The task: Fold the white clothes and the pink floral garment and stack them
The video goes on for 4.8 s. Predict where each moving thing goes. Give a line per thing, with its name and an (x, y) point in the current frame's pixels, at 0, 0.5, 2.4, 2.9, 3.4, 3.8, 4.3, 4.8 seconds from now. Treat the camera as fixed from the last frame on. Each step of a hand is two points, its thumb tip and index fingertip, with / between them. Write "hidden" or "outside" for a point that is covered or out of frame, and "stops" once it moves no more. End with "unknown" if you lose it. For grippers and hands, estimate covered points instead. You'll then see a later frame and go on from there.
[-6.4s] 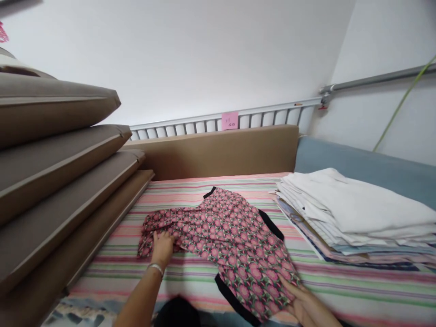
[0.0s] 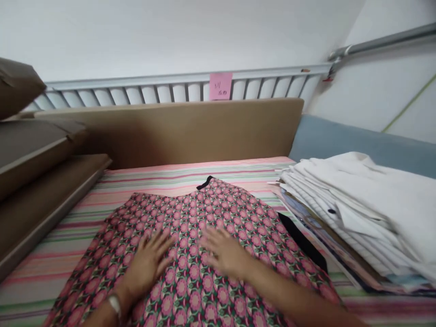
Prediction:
pink floral garment with black trim: (198, 263) (198, 263) (198, 263) (191, 263) (198, 262) (202, 280) (207, 316) (193, 305)
left hand: (166, 255)/(171, 237) (142, 209)/(136, 200) (62, 314)/(57, 298) unknown
right hand: (211, 254)/(203, 236) (236, 197)/(238, 189) (274, 267)/(266, 248) outside outside outside unknown

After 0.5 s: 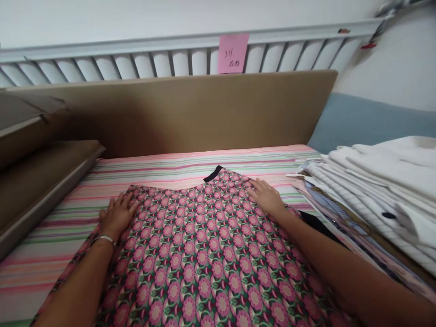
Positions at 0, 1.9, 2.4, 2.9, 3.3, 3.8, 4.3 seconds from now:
pink floral garment with black trim: (198, 259) (198, 259) (195, 258) (203, 258) (209, 283) outside outside
left hand: (138, 201)/(131, 191) outside/(34, 311) unknown
right hand: (248, 188)/(250, 180) (303, 278)/(289, 252) outside outside unknown

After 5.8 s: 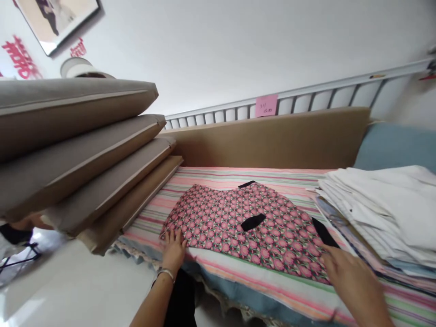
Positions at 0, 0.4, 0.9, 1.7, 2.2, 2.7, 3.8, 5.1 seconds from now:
pink floral garment with black trim: (245, 227) (239, 225) (239, 225) (239, 225) (239, 225) (239, 225) (239, 225) (223, 215)
left hand: (185, 239)/(181, 228) (201, 235)/(196, 225) (187, 229)/(183, 220) (197, 228)/(193, 217) (252, 273)/(248, 249) (217, 254)/(211, 236) (189, 232)/(184, 223) (242, 215)/(240, 210)
right hand: (320, 255)/(315, 247) (291, 267)/(285, 254) (295, 266)/(288, 253) (289, 259)/(288, 245) (290, 260)/(290, 245) (292, 263)/(291, 247) (291, 262)/(288, 247) (257, 183)/(258, 183)

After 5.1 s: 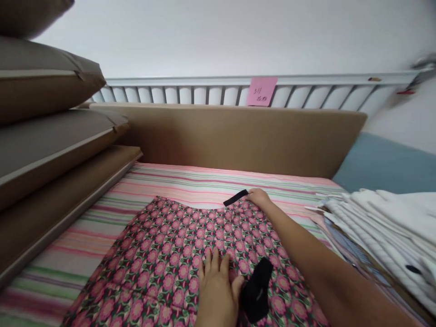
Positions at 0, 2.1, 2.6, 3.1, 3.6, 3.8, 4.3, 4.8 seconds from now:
pink floral garment with black trim: (201, 263) (225, 302) (226, 301) (205, 324) (192, 291) (185, 294) (182, 306) (173, 311)
left hand: (239, 275)/(230, 254) (152, 238)/(134, 227) (145, 243)/(132, 235) unknown

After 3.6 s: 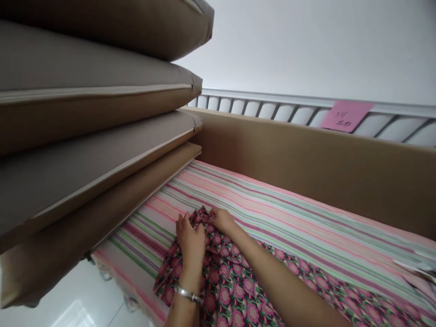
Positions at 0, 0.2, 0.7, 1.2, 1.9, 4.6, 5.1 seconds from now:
pink floral garment with black trim: (252, 286) (250, 285) (257, 295) (250, 294) (232, 284) outside outside
left hand: (197, 223)/(189, 213) (200, 222)/(188, 210) (201, 225)/(202, 224) (201, 222)/(205, 220) (213, 226)/(217, 221) (202, 238)/(204, 229) (285, 325)/(275, 284)
right hand: (208, 221)/(209, 217) (213, 224)/(212, 224) (221, 227)/(217, 226) (210, 218)/(205, 208) (211, 208)/(210, 198) outside/(288, 318) (274, 268)/(268, 285)

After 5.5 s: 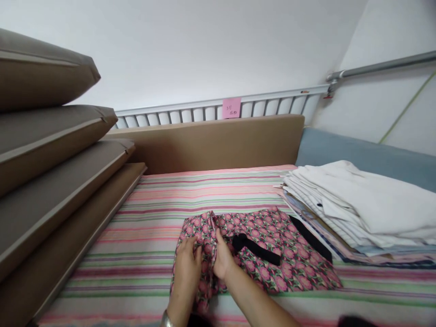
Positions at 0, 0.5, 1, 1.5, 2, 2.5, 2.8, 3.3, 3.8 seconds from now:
pink floral garment with black trim: (249, 254) (246, 254) (246, 254) (246, 256) (246, 256) (247, 255) (250, 255) (239, 256) (220, 257)
left hand: (199, 246)/(198, 237) (187, 225)/(191, 222) (210, 258)/(210, 258) (208, 256)/(207, 262) (199, 249)/(197, 256) (190, 242)/(193, 240) (193, 291)/(190, 262) (171, 290)/(176, 270) (125, 297)/(111, 288)
right hand: (213, 228)/(197, 238) (221, 226)/(201, 234) (214, 240)/(213, 236) (217, 234)/(217, 230) (214, 238)/(217, 245) (217, 244)/(218, 248) (215, 246)/(217, 249) (184, 231)/(185, 229) (183, 237)/(178, 237)

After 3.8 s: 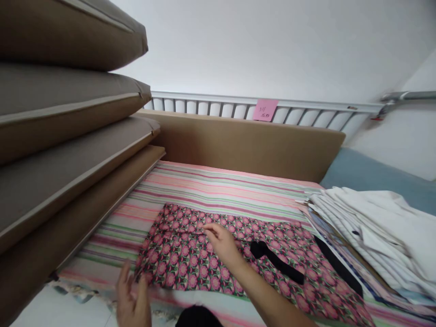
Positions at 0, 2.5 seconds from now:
pink floral garment with black trim: (245, 259) (332, 266)
right hand: (205, 230)/(200, 228) (333, 254)/(322, 232)

